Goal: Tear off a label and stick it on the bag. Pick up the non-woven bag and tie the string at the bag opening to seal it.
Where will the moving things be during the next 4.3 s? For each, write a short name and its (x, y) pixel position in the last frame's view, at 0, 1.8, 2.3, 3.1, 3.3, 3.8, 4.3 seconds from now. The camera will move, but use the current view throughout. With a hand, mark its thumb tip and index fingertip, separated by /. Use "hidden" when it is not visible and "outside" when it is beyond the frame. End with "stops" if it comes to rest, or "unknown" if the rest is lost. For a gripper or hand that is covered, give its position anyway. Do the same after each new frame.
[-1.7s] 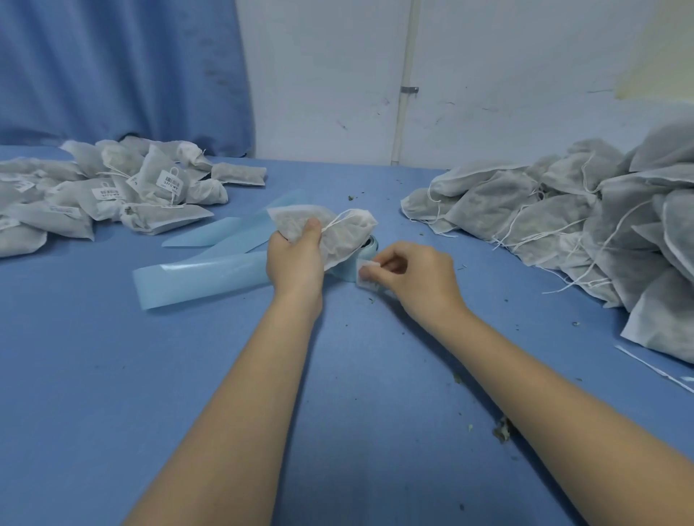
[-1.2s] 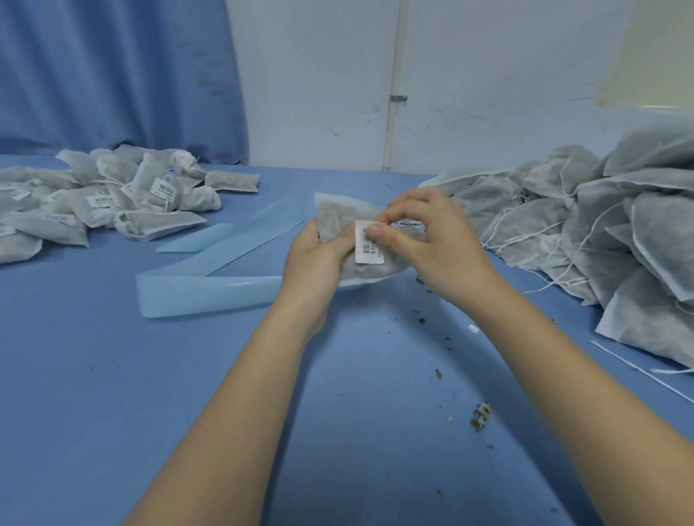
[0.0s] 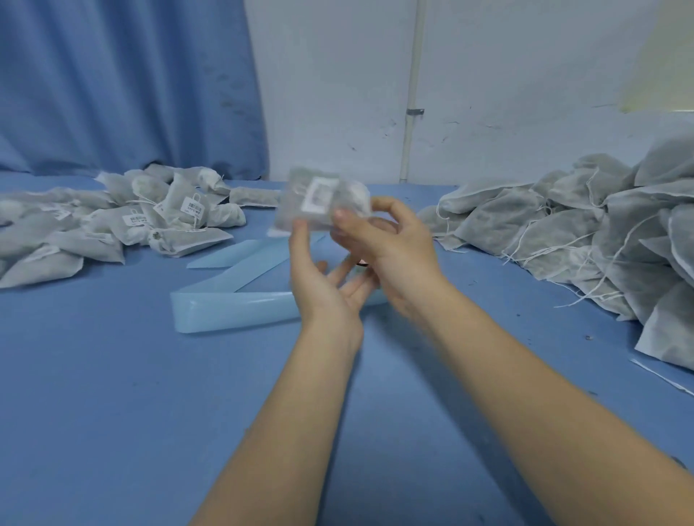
filled non-woven drawstring bag: hidden (540, 313) (470, 362) (385, 333) (385, 338) (414, 365) (404, 370)
left hand: (314, 216)/(338, 239) (509, 262)/(525, 268) (511, 307)/(497, 259) (483, 290)/(483, 294) (480, 287)/(489, 290) (489, 293)/(495, 299) (473, 284)/(482, 289)
right hand: (332, 215)/(348, 203) (547, 256)/(535, 244) (507, 261)/(507, 316) (517, 276)/(513, 321) (524, 287)/(534, 314) (511, 297)/(484, 269) (481, 303)/(474, 288)

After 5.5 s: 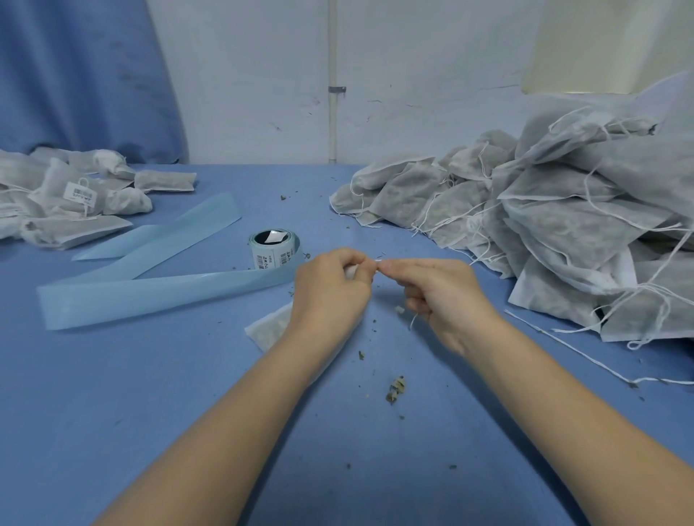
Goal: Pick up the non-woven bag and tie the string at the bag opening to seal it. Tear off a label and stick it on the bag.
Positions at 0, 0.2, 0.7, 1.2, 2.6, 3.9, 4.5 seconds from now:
filled non-woven drawstring bag: (282, 329) (298, 345) (289, 328) (320, 325) (384, 291) (239, 229) (249, 222)
left hand: (371, 256)/(378, 265) (372, 263)/(380, 275) (390, 262)/(389, 254) (383, 250)/(393, 255) (367, 233)/(387, 263) (225, 223)/(218, 223) (233, 218)/(231, 215)
right hand: (379, 268)/(378, 270) (381, 272)/(389, 274) (396, 263)/(396, 266) (386, 256)/(377, 261) (393, 260)/(397, 259) (251, 264)/(274, 238) (278, 277)/(287, 247)

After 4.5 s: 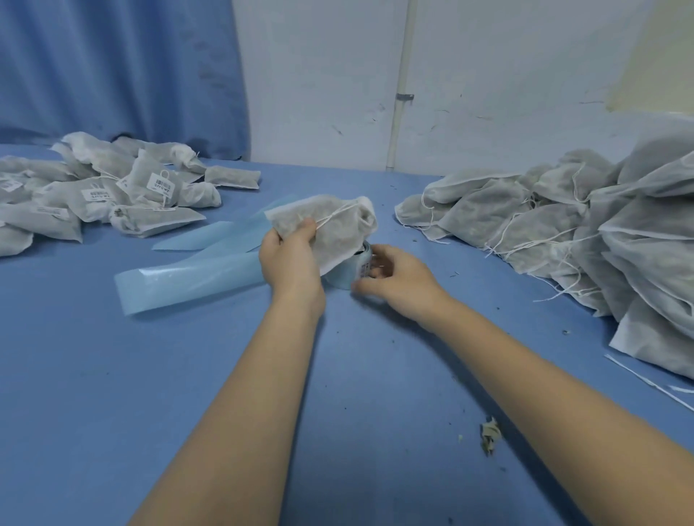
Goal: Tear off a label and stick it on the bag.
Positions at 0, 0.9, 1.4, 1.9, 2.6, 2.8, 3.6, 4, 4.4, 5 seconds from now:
filled non-woven drawstring bag: (327, 228) (323, 232) (327, 232) (328, 233) (384, 250) (386, 253) (386, 248) (97, 80) hidden hidden
white barcode label: (365, 267) (365, 267) (365, 268) (361, 274) (388, 254) (394, 256) (379, 242) hidden hidden hidden
left hand: (313, 223)/(309, 220) (311, 228)/(305, 225) (314, 229)/(309, 223) (315, 230)/(312, 224) (384, 243)/(377, 227) (381, 241)/(382, 232) (374, 225)/(373, 233) (328, 193)/(349, 214) (429, 266)/(455, 279) (536, 265)/(540, 268)
right hand: (350, 287)/(358, 257) (364, 265)/(366, 252) (361, 261)/(375, 265) (343, 280)/(359, 282) (386, 246)/(400, 246) (390, 247)/(405, 246) (380, 256)/(426, 218) (302, 169)/(295, 188) (436, 225)/(422, 217) (555, 227)/(535, 215)

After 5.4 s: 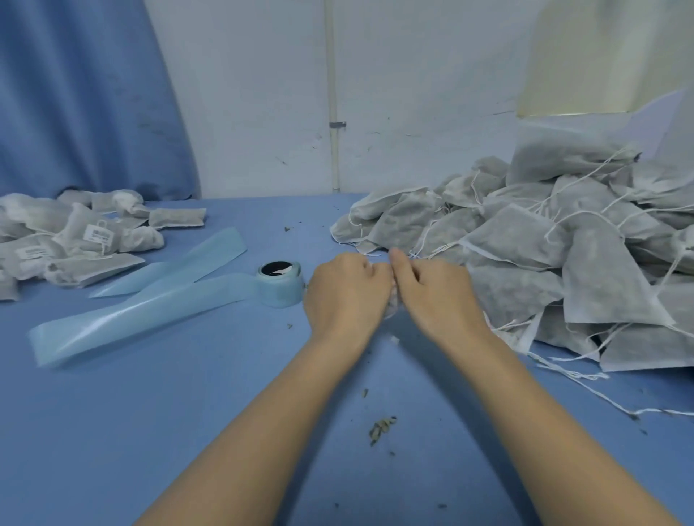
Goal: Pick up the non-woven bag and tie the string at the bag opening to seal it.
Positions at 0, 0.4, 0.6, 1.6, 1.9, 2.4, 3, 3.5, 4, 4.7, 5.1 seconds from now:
filled non-woven drawstring bag: (390, 298) (304, 304) (322, 322) (325, 290) (262, 344) (258, 357) (253, 346) (247, 350) (248, 357) (248, 359) (342, 376)
left hand: (370, 262)/(361, 289) (375, 306)/(379, 277) (393, 307)/(372, 257) (348, 269)/(344, 275) (341, 266)/(341, 275) (339, 275)/(345, 286) (347, 280)/(360, 292) (331, 271)/(334, 280) (323, 284)/(336, 267) (342, 266)/(347, 266) (298, 250)/(304, 253)
right hand: (393, 249)/(409, 300) (366, 279)/(397, 305) (378, 273)/(396, 307) (381, 280)/(369, 260) (355, 291)/(336, 249) (347, 295)/(336, 283) (350, 290)/(346, 297) (345, 284)/(340, 285) (350, 281)/(339, 286) (350, 271)/(347, 275) (332, 270)/(335, 276)

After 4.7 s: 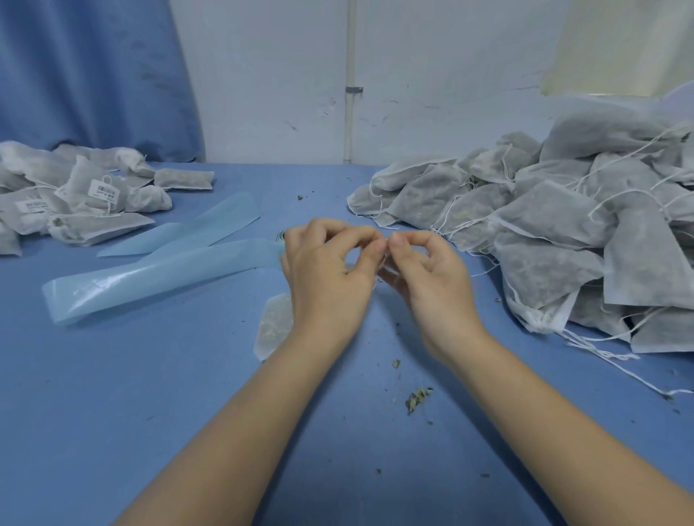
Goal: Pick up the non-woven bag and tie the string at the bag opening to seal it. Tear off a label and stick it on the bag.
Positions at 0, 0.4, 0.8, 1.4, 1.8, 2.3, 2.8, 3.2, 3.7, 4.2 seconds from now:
label roll with blue backing strip: (280, 247) (280, 247) (280, 247) (280, 247) (292, 246) (300, 245) stops
filled non-woven drawstring bag: (278, 324) (376, 345) (401, 287) (376, 276) (312, 243) (256, 236) (260, 232) (260, 234) (260, 234) (306, 232)
white barcode label: hidden hidden hidden hidden hidden hidden (313, 258) (310, 257) (314, 254) (332, 250)
left hand: (379, 233)/(384, 233) (331, 214)/(340, 216) (395, 251)/(403, 271) (387, 255)/(389, 261) (303, 231)/(304, 234) (246, 226)/(238, 232) (250, 220)/(243, 225) (252, 222)/(246, 227) (252, 225)/(248, 228) (315, 224)/(304, 217)
right hand: (385, 238)/(382, 243) (369, 236)/(373, 242) (447, 215)/(449, 216) (388, 262)/(394, 263) (369, 223)/(362, 220) (284, 268)/(305, 229) (314, 262)/(322, 238) (310, 254)/(317, 246) (302, 257)/(318, 258) (323, 253)/(329, 249)

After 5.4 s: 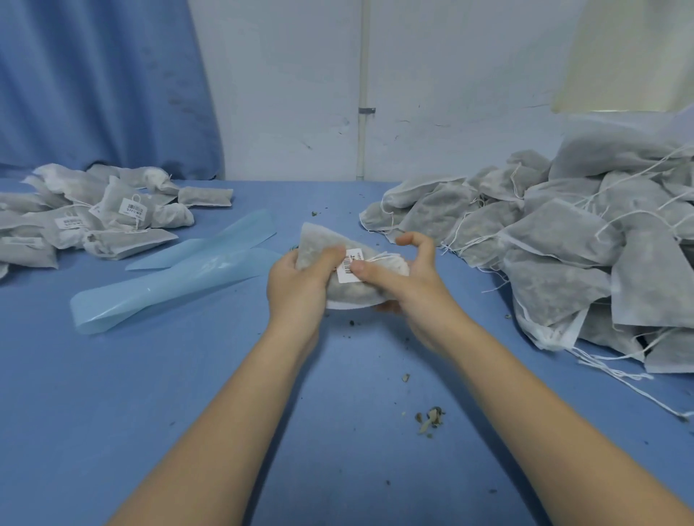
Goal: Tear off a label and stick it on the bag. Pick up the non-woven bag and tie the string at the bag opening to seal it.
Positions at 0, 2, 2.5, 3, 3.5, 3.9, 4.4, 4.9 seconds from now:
filled non-woven drawstring bag: (349, 271) hidden (131, 205) stops
filled non-woven drawstring bag: hidden (517, 213) (376, 248) (338, 292) (305, 308) (299, 317) (302, 324) (298, 331)
white barcode label: (350, 266) hidden (144, 203) stops
right hand: (351, 266)/(391, 238) (477, 222)/(472, 202) (431, 251)/(426, 264) (392, 282)/(391, 302) (417, 255)/(424, 293) (421, 266)/(426, 265) (395, 277)/(373, 245) (387, 276)/(393, 266)

